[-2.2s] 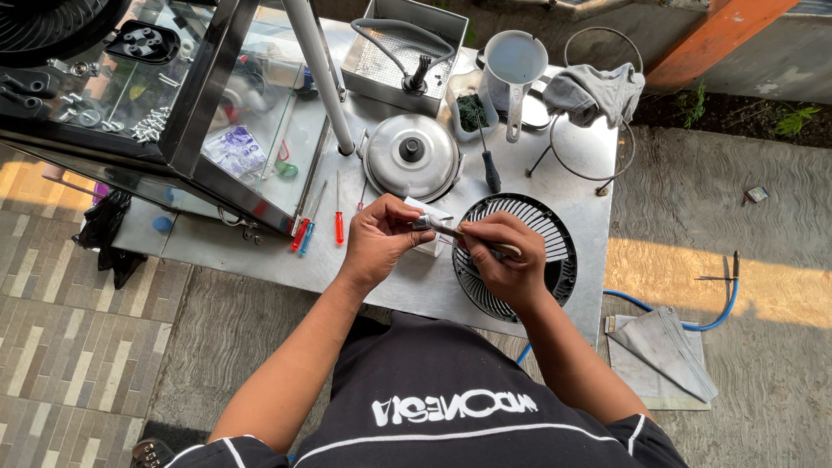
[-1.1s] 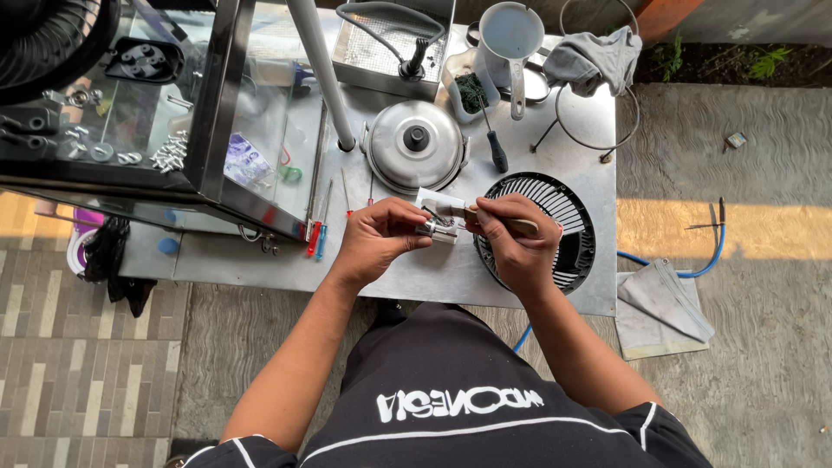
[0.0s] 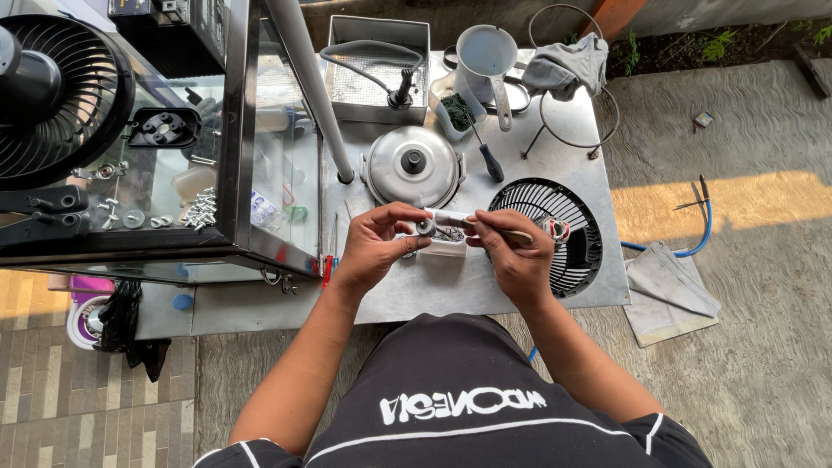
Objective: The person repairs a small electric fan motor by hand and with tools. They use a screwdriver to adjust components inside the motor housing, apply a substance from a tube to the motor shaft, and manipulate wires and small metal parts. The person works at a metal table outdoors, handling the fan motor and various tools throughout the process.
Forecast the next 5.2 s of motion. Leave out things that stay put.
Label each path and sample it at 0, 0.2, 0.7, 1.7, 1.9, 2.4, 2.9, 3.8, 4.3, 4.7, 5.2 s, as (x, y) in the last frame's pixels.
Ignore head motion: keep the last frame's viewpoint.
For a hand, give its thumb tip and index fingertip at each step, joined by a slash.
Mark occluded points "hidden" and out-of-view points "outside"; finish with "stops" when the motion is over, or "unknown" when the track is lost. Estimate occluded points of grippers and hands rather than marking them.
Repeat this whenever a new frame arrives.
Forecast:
small wooden-handled brush: (484, 230) (475, 238) (467, 239) (456, 221) (457, 223) (464, 215) (457, 232) (474, 226) (468, 235) (479, 218) (475, 221)
small cylindrical metal rotor: (425, 226) (421, 223) (418, 214) (418, 212) (415, 213) (414, 213) (415, 213) (421, 234) stops
left hand: (426, 243)/(427, 217) (423, 237)/(416, 208) (411, 222)/(416, 201) (412, 218)/(415, 200) (409, 218)/(412, 201) (409, 218)/(416, 197) (406, 217)/(418, 198) (411, 234)/(423, 218) (403, 224)/(418, 222) (413, 239)/(423, 221) (406, 230)/(420, 218)
right hand: (480, 226)/(475, 215) (465, 242)/(458, 231) (467, 242)/(460, 229) (452, 220)/(451, 210) (453, 223)/(449, 211) (462, 214)/(459, 204) (452, 232)/(448, 224) (469, 223)/(468, 216) (461, 229)/(458, 223) (480, 215)/(477, 205) (479, 220)/(471, 209)

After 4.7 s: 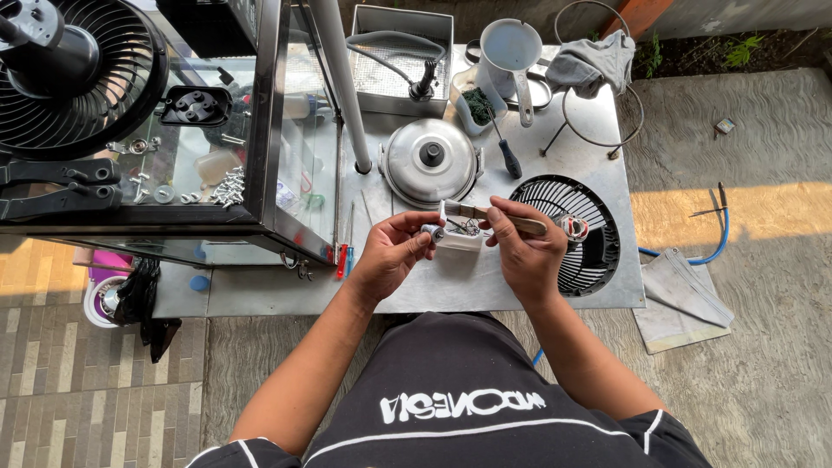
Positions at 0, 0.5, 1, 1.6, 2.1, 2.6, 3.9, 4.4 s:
small wooden-handled brush: (494, 217) (490, 220) (474, 248) (484, 223) (485, 227) (482, 231) (554, 217) (582, 209)
small cylindrical metal rotor: (437, 234) (432, 231) (426, 229) (426, 234) (427, 226) (426, 225) (489, 217) (512, 216)
left hand: (426, 237)/(437, 219) (420, 227)/(434, 216) (411, 214)/(431, 221) (416, 213)/(431, 234) (418, 220)/(430, 214) (430, 230)/(432, 212) (501, 219)/(501, 223) (525, 218)/(526, 221)
right hand: (496, 214)/(492, 204) (495, 220)/(487, 208) (466, 243)/(460, 234) (481, 223)/(477, 211) (490, 221)/(481, 214) (482, 229)/(475, 221) (539, 218)/(531, 207) (560, 218)/(550, 200)

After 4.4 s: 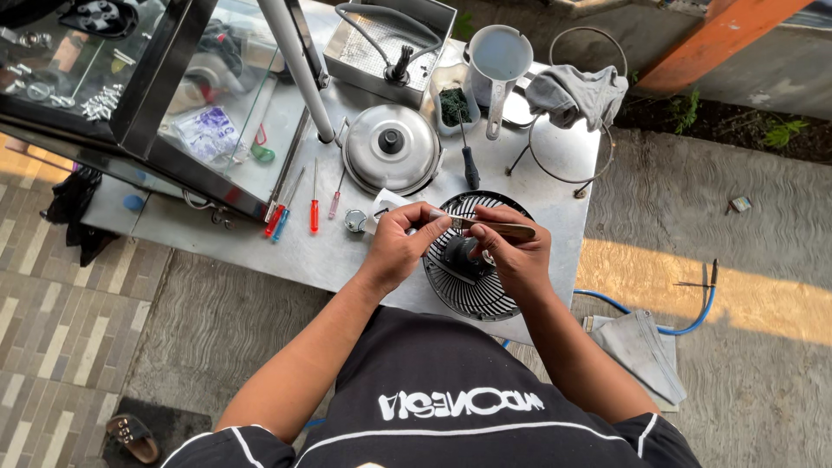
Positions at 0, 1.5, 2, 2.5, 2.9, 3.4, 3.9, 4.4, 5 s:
small wooden-handled brush: (484, 225) (463, 238) (459, 233) (442, 236) (415, 216) (346, 222) (315, 213) stops
small cylindrical metal rotor: (435, 216) (414, 235) (410, 228) (402, 225) (356, 244) (270, 244) (263, 233) (292, 241) (320, 145)
left hand: (446, 221)/(449, 224) (396, 203)/(412, 228) (395, 207)/(420, 211) (391, 217)/(403, 206) (345, 231)/(364, 223) (288, 231)/(289, 240) (261, 227)/(288, 219) (303, 253)/(317, 209) (229, 210)/(235, 214)
right hand: (479, 230)/(477, 211) (459, 246)/(446, 233) (451, 240)/(443, 224) (433, 246)/(427, 232) (408, 217)/(404, 205) (350, 230)/(353, 225) (347, 236)/(343, 221) (305, 258)/(292, 233) (323, 159)/(327, 138)

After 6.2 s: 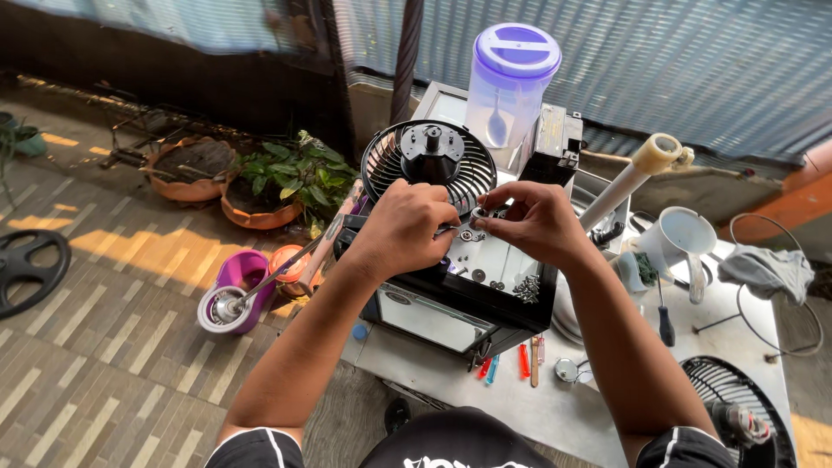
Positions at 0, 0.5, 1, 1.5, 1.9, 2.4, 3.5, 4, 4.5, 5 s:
motor stator with red windings: (751, 426) (751, 426) (751, 426) (751, 426) (751, 426) (751, 426) (751, 426) (751, 426) (751, 426) (750, 407)
left hand: (455, 236)/(450, 229) (461, 230)/(456, 225) (459, 226)/(453, 224) (457, 225)/(455, 223) (458, 226)/(456, 224) (486, 238)/(466, 243) (704, 445)/(694, 435) (730, 454)/(733, 439) (752, 440)/(760, 422) (750, 431)/(757, 389)
right hand: (479, 223)/(479, 206) (481, 226)/(483, 205) (481, 229)/(485, 209) (476, 233)/(477, 214) (475, 236)/(476, 218) (529, 243)/(531, 220) outside/(759, 458) outside/(768, 452) (779, 452)/(783, 434) (763, 438)/(766, 398)

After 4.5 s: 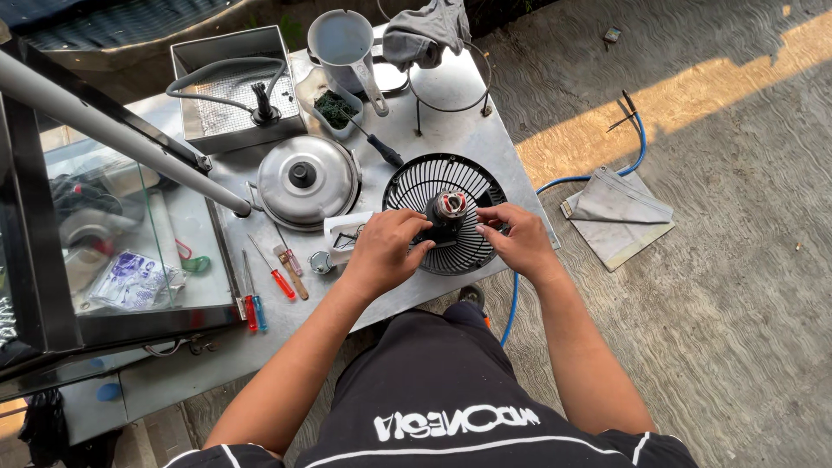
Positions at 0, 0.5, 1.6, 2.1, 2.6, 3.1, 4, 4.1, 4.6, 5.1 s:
motor stator with red windings: (451, 204) (452, 204) (458, 195) (441, 185) (439, 180) stops
left hand: (430, 247)/(428, 228) (456, 227)/(443, 188) (470, 214)/(446, 179) (461, 198)/(430, 175) (446, 220)/(425, 210) (444, 225)/(437, 226) (442, 204)/(441, 201) (434, 200)/(434, 197) (408, 193)/(409, 189) (425, 189)/(424, 185)
right hand: (479, 229)/(479, 211) (468, 225)/(456, 189) (471, 216)/(452, 176) (464, 213)/(438, 165) (452, 188)/(435, 171) (451, 162)/(442, 176) (451, 159)/(445, 183) (450, 160)/(445, 186) (449, 162)/(445, 186) (450, 169)/(441, 178)

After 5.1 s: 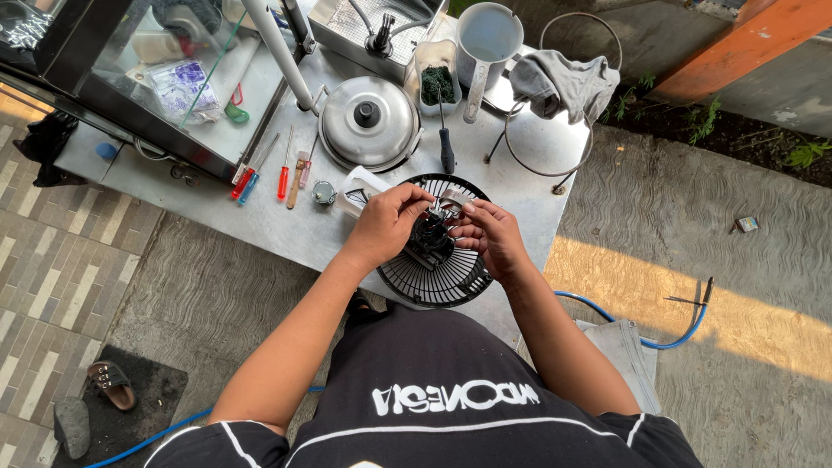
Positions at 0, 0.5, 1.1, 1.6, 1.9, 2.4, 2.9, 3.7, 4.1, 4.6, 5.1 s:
motor stator with red windings: (454, 204) (451, 200) (446, 206) (447, 209) (449, 206) (453, 201) (450, 200) (439, 201) stops
left hand: (426, 203)/(429, 200) (426, 207)/(429, 203) (429, 205)/(442, 201) (444, 199)/(441, 197) (453, 195)/(441, 191) (447, 208)/(454, 187) (451, 211)/(449, 178) (439, 202)/(435, 193) (433, 203)/(437, 194) stops
right hand: (468, 205)/(459, 206) (463, 205)/(457, 200) (461, 204)/(451, 209) (464, 200)/(448, 215) (466, 196)/(453, 211) (473, 192)/(456, 208) (472, 193)/(452, 206) (456, 204)/(453, 195) (452, 209)/(453, 198) stops

